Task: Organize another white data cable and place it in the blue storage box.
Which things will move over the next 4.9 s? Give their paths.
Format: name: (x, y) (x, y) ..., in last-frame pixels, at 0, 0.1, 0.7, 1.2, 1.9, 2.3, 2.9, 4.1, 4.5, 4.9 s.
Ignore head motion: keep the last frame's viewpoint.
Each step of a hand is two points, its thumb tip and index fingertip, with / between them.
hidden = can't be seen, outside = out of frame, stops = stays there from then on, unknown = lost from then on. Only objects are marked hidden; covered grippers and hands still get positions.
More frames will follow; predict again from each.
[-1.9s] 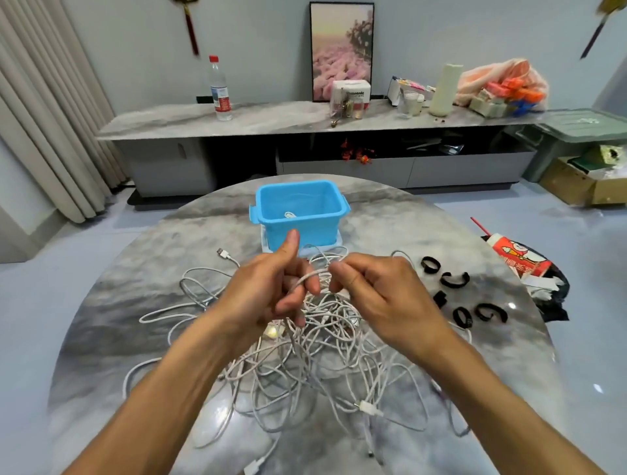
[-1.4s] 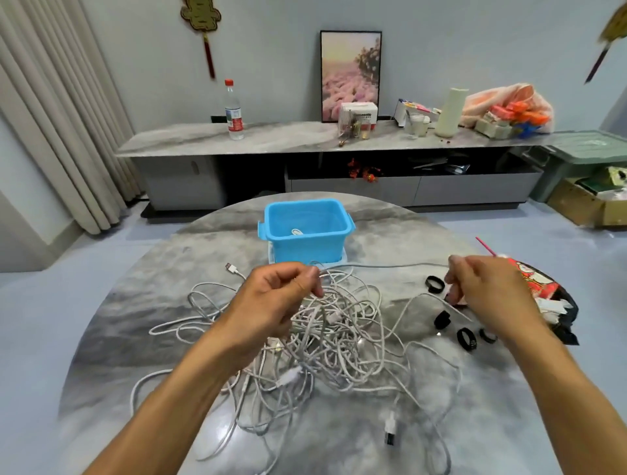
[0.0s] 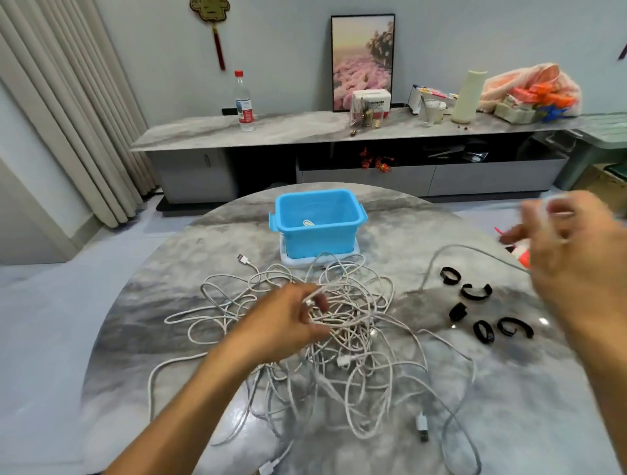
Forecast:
white data cable: (431, 264) (395, 245) (327, 281) (335, 241) (319, 281) (321, 260) (337, 265) (349, 297) (381, 313) (352, 287)
left hand: (334, 326)/(330, 313) (319, 291)/(314, 299) (317, 245)/(297, 289) (317, 243)/(322, 260) (298, 241)/(314, 246) (293, 235)/(311, 226) (332, 257)/(346, 272) (338, 276)/(339, 303) (366, 291)/(369, 327) (341, 275)/(339, 311)
right hand: (526, 200)/(523, 212) (506, 226)/(504, 240) (341, 292)/(343, 252) (365, 253)/(359, 266) (340, 295)/(330, 310) (338, 296)/(324, 299) (322, 283)/(328, 270) (367, 285)/(369, 299) (377, 268)/(379, 286) (374, 283)/(363, 289)

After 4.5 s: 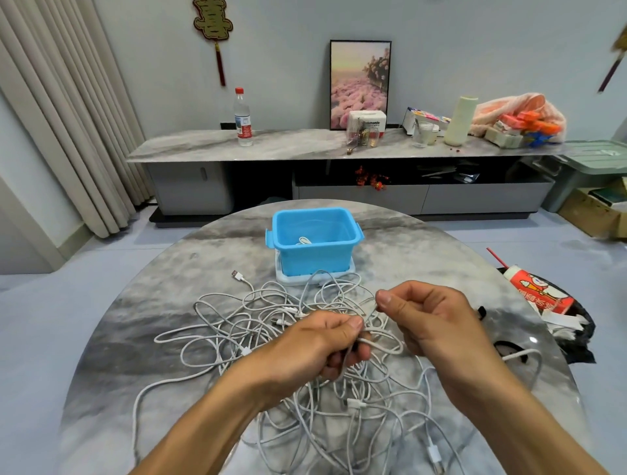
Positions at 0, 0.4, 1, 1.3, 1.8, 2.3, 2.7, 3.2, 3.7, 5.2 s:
white data cable: (380, 340) (351, 311) (359, 315) (349, 312) (337, 302) (371, 318) (367, 321) (380, 306) (305, 264) (369, 332)
left hand: (365, 317)/(368, 355) (340, 299)/(338, 336) (350, 302)/(351, 330) (344, 300)/(346, 325) (332, 288)/(337, 320) (367, 303)/(385, 333) (363, 309)/(389, 339) (366, 313)/(365, 331) (302, 272)/(310, 297) (359, 315)/(363, 356)
right hand: (377, 294)/(379, 312) (372, 308)/(361, 314) (372, 309)/(367, 306) (366, 302)/(362, 301) (349, 302)/(341, 310) (381, 283)/(383, 307) (388, 286)/(387, 310) (386, 272)/(366, 294) (376, 312)/(371, 336) (371, 289)/(387, 330)

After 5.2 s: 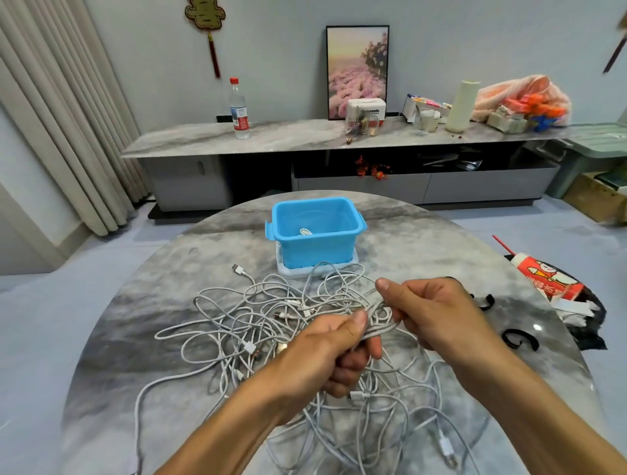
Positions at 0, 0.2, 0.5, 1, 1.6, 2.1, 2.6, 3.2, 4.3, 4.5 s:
white data cable: (376, 323) (367, 308) (351, 310) (358, 304) (377, 312) (373, 316) (397, 327) (372, 306) (358, 304) (362, 304)
left hand: (366, 306)/(371, 348) (351, 294)/(348, 331) (343, 290)/(340, 327) (354, 293)/(364, 336) (377, 304)/(372, 340) (382, 323)/(375, 351) (390, 316)/(396, 346) (365, 311)/(359, 341) (356, 302)/(365, 327) (363, 304)/(371, 330)
right hand: (378, 278)/(395, 321) (381, 286)/(393, 322) (348, 334)/(352, 348) (358, 311)/(363, 329) (383, 284)/(370, 310) (369, 270)/(355, 302) (406, 249)/(384, 307) (399, 284)/(396, 310) (379, 296)/(377, 299) (375, 293)/(375, 285)

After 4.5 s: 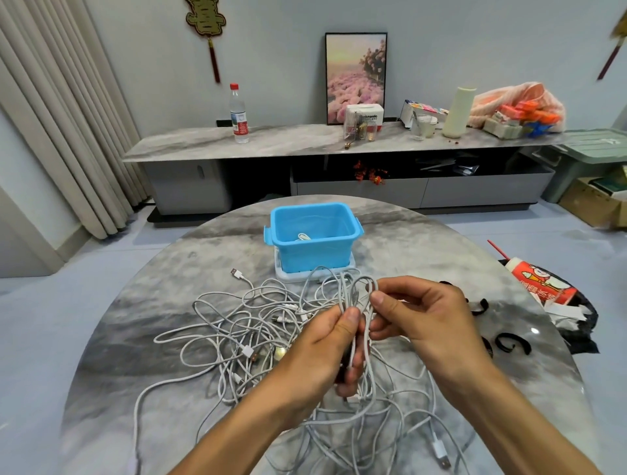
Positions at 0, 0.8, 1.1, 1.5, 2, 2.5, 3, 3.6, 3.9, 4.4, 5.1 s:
white data cable: (357, 309) (348, 309) (351, 308) (373, 296) (357, 289) (298, 249) (294, 245) (348, 302) (346, 306) (348, 296) (351, 308)
left hand: (357, 309)/(365, 335) (356, 313)/(358, 342) (360, 315)/(360, 343) (380, 303)/(382, 330) (353, 288)/(360, 311) (289, 249)/(302, 265) (289, 253)/(300, 279) (340, 299)/(338, 332) (340, 305)/(343, 334) (341, 289)/(339, 322) (351, 296)/(355, 327)
right hand: (370, 298)/(369, 290) (361, 295)/(359, 282) (360, 283)/(349, 305) (390, 271)/(365, 285) (372, 279)/(341, 283) (279, 384)/(270, 356) (341, 326)/(370, 354) (381, 289)/(366, 293) (379, 298)/(358, 291) (385, 293)/(367, 285) (378, 291)/(373, 280)

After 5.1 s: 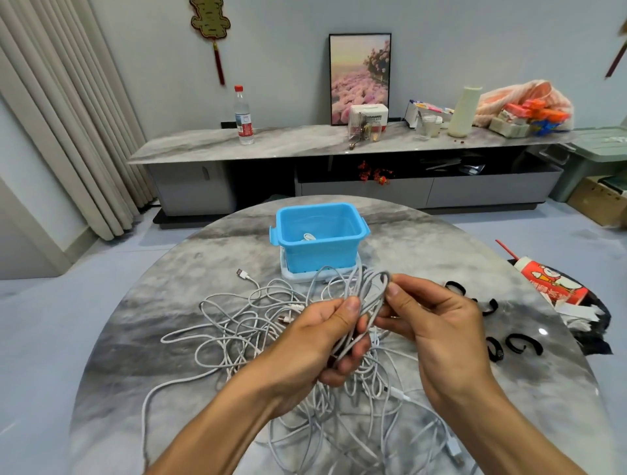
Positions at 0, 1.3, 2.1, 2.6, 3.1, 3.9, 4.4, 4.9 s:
white data cable: (361, 309) (372, 307) (389, 334) (409, 335) (256, 250) (346, 282) (354, 289) (342, 282)
left hand: (361, 296)/(364, 329) (371, 318)/(383, 343) (396, 344)/(394, 364) (402, 331)/(407, 362) (265, 248)/(275, 250) (341, 297)/(339, 313) (353, 308)/(350, 325) (345, 289)/(355, 312)
right hand: (388, 292)/(382, 280) (374, 292)/(355, 295) (377, 273)/(357, 287) (428, 256)/(391, 300) (315, 347)/(327, 380) (424, 261)/(414, 286) (429, 268)/(401, 264) (397, 271)/(384, 262)

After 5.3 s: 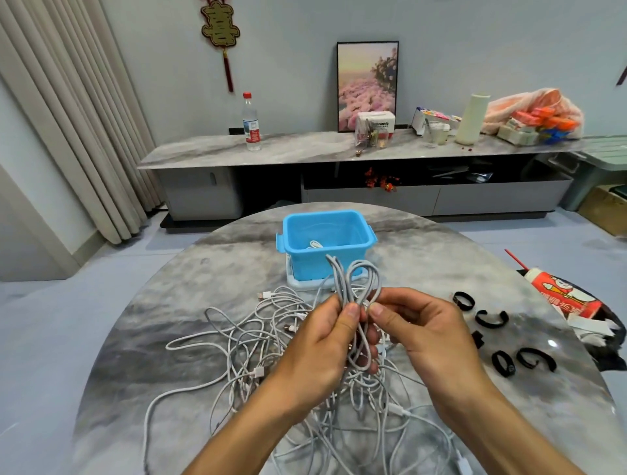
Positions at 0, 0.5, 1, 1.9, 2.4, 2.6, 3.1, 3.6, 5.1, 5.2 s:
white data cable: (356, 300) (358, 296) (355, 311) (383, 339) (394, 344) (405, 346) (417, 356) (358, 275) (353, 293) (344, 287)
left hand: (359, 305)/(373, 318) (371, 324)/(392, 308) (378, 334)/(379, 332) (407, 365)/(417, 359) (415, 361)/(410, 366) (419, 365)/(419, 369) (418, 340)/(438, 376) (364, 279)/(379, 303) (362, 304)/(365, 330) (349, 298)/(359, 320)
right hand: (369, 311)/(364, 304) (371, 307)/(372, 303) (373, 293)/(342, 295) (390, 303)/(369, 314) (374, 295)/(359, 311) (396, 276)/(380, 279) (444, 251)/(402, 288) (389, 286)/(335, 307) (411, 284)/(397, 270) (393, 299)/(381, 287)

